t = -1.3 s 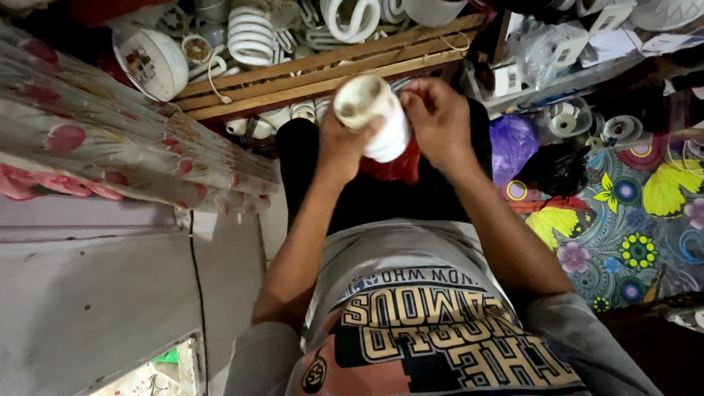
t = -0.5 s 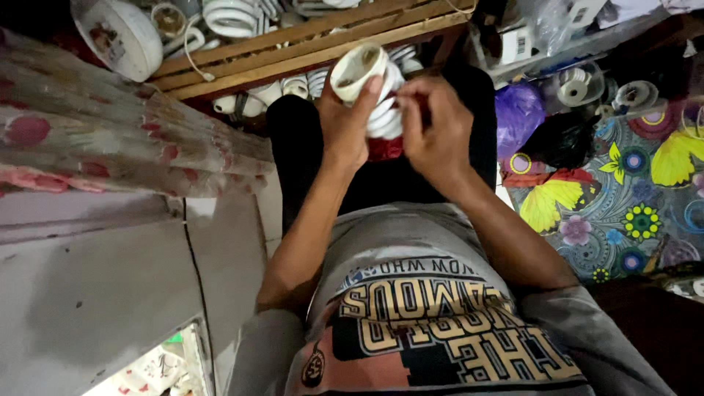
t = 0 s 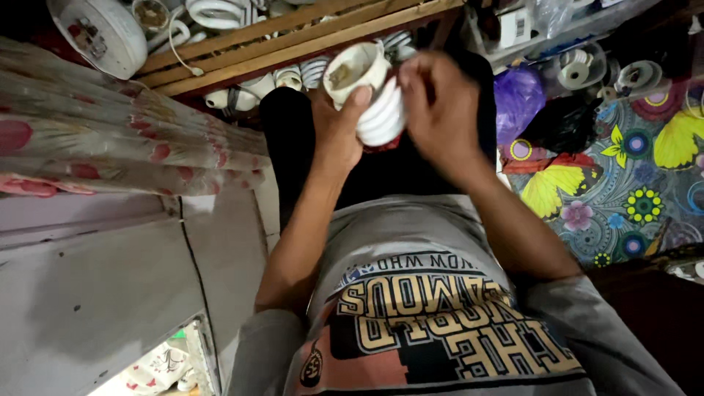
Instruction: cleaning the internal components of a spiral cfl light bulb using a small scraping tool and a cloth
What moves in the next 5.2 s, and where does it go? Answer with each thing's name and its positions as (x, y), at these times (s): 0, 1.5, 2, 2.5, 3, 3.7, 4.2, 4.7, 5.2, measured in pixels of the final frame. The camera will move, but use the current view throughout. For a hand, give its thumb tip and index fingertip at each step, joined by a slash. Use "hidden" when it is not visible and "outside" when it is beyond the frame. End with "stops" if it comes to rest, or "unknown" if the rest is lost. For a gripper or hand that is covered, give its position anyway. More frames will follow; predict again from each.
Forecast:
white spiral CFL bulb with open base: (366, 93) (363, 93) (355, 87) (351, 71) (351, 79) (363, 85) (347, 73) (351, 78) (357, 66)
red cloth: (385, 143) (392, 143) (383, 145) (374, 135) (380, 136) (387, 137) (373, 137) (375, 136) (387, 126)
left hand: (368, 89)/(359, 64) (372, 88)/(353, 62) (369, 84)/(341, 58) (364, 68)/(335, 39) (368, 72)/(337, 47) (363, 84)/(349, 55) (359, 66)/(328, 40) (362, 80)/(330, 47) (355, 75)/(330, 35)
right hand: (412, 74)/(405, 75) (399, 62)/(391, 60) (399, 78)/(395, 73) (390, 95)/(383, 89) (392, 74)/(388, 73) (400, 46)/(400, 59) (384, 90)/(375, 88) (391, 89)/(384, 87) (398, 50)/(392, 46)

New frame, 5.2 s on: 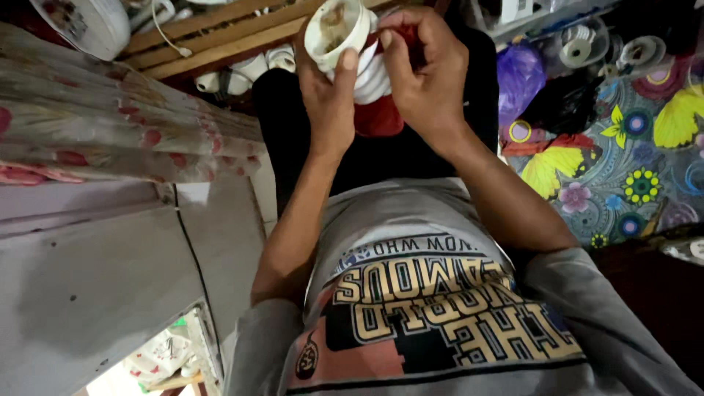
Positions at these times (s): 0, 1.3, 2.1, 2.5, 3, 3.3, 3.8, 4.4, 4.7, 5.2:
white spiral CFL bulb with open base: (349, 48) (351, 56) (344, 48) (340, 44) (341, 43) (345, 28) (348, 35) (348, 39) (346, 30) (340, 34)
red cloth: (381, 112) (379, 120) (370, 118) (366, 120) (369, 117) (366, 134) (369, 120) (382, 114) (371, 120) (369, 121)
left hand: (347, 58)/(320, 15) (349, 57)/(323, 29) (340, 41)/(324, 21) (349, 41)/(316, 20) (345, 43)/(311, 17) (347, 24)/(320, 7) (357, 41)/(333, 16) (350, 39)/(330, 5) (346, 36)/(324, 4) (341, 48)/(314, 12)
right hand: (391, 30)/(385, 26) (391, 37)/(386, 37) (382, 60)/(375, 53) (379, 79)/(365, 75) (384, 68)/(377, 61) (380, 80)/(367, 77) (384, 74)/(374, 70) (396, 42)/(388, 40) (383, 75)/(375, 70) (382, 75)/(376, 73)

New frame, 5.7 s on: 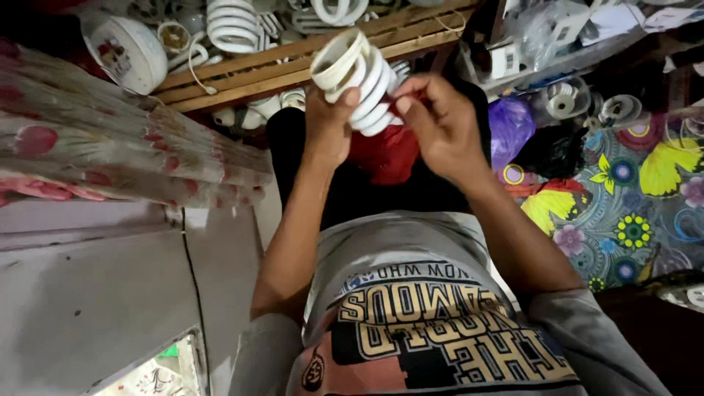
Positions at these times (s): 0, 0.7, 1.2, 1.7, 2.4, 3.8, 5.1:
white spiral CFL bulb with open base: (355, 81) (354, 77) (353, 71) (354, 64) (353, 63) (350, 69) (347, 71)
red cloth: (385, 152) (385, 153) (388, 149) (381, 152) (376, 158) (383, 151) (380, 166)
small thin scraping tool: (387, 100) (387, 96) (389, 89) (392, 92) (369, 117) (375, 107) (367, 119)
left hand: (360, 92)/(354, 68) (360, 76)/(345, 55) (350, 67)/(340, 45) (352, 77)/(327, 42) (346, 52)/(343, 34) (327, 35)/(346, 34) (337, 52)/(327, 42)
right hand: (404, 98)/(398, 94) (396, 98)/(395, 90) (401, 88)/(397, 88) (401, 94)/(401, 95) (386, 115)/(386, 108) (392, 102)/(388, 111) (377, 121)/(383, 115)

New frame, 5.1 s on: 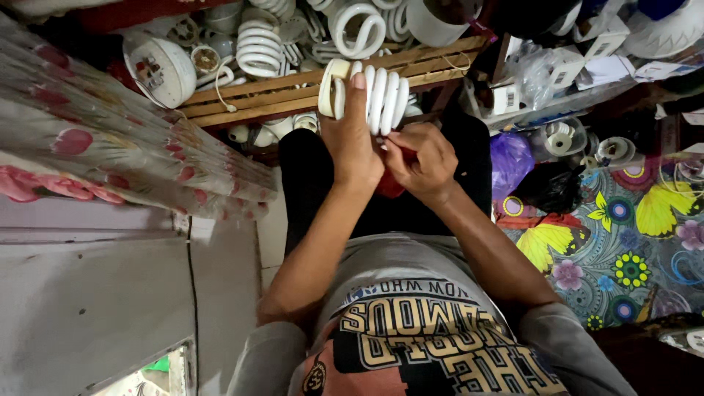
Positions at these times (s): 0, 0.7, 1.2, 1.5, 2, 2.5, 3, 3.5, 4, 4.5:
white spiral CFL bulb with open base: (364, 96) (363, 110) (360, 116) (362, 118) (369, 121) (369, 124) (378, 131) (384, 130) stops
red cloth: (391, 181) (387, 165) (385, 169) (382, 171) (389, 174) (388, 174) (393, 177) (397, 183) (398, 185) (397, 190)
left hand: (357, 78)/(348, 69) (373, 97)/(343, 77) (372, 98)/(334, 83) (373, 106)/(341, 78) (390, 119)/(358, 94) (383, 116)/(355, 97) (392, 128)/(364, 101) (380, 123)/(366, 96) (382, 133)/(365, 93) (383, 138)/(365, 94)
right hand: (390, 141)/(395, 135) (409, 106)/(405, 105) (398, 115)/(395, 115) (405, 113)/(400, 114) (413, 115)/(409, 115) (409, 110)/(407, 113) (402, 96)/(398, 108) (412, 97)/(408, 97) (416, 100)/(410, 102) (425, 107)/(419, 107)

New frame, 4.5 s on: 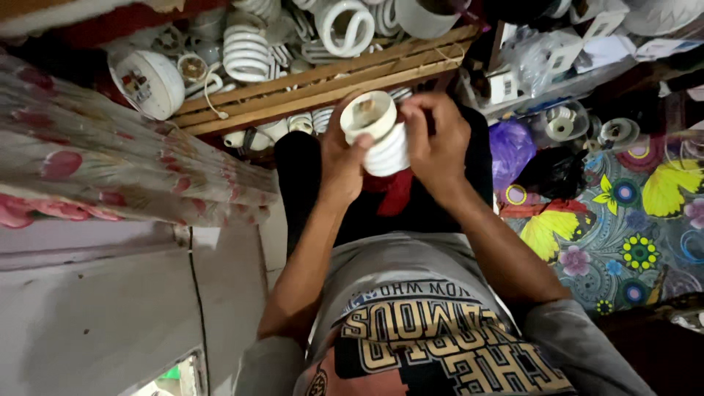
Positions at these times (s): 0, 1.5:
white spiral CFL bulb with open base: (376, 132) (367, 121)
red cloth: (392, 190) (380, 173)
left hand: (374, 136)/(354, 91) (381, 120)/(346, 92)
right hand: (415, 103)/(409, 103) (394, 133)/(394, 130)

